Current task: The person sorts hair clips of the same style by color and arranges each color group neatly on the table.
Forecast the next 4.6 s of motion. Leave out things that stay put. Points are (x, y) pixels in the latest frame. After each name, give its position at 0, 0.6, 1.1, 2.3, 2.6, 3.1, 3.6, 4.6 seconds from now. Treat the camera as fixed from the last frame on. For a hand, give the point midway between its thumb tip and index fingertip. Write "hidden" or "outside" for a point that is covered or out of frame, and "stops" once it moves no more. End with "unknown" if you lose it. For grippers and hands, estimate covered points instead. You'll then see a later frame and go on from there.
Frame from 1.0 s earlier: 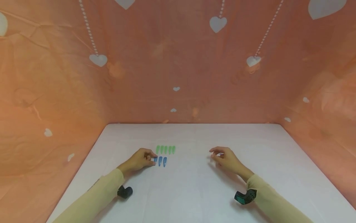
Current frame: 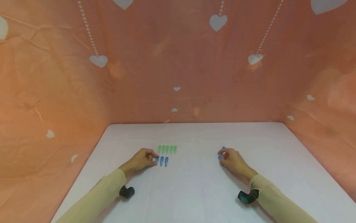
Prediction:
blue hair clip: (220, 159) (214, 155) (205, 157) (183, 165) (175, 164) (169, 161) stops
right hand: (217, 158) (211, 154) (202, 155) (181, 164) (173, 162) (167, 160) stops

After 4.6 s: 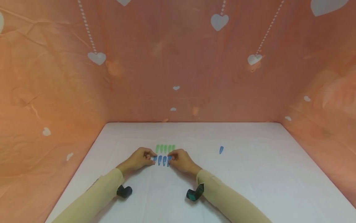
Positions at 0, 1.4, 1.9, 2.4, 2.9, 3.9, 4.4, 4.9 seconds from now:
right hand: (166, 160) (167, 160) (168, 158) (180, 152) (195, 147) (220, 143) (220, 149) (220, 149)

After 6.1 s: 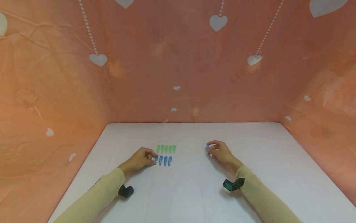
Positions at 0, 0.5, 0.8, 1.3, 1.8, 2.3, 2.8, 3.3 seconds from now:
blue hair clip: (208, 149) (200, 151) (194, 153) (186, 156) (177, 160) (175, 160) stops
right hand: (206, 148) (197, 150) (192, 152) (184, 156) (175, 160) stops

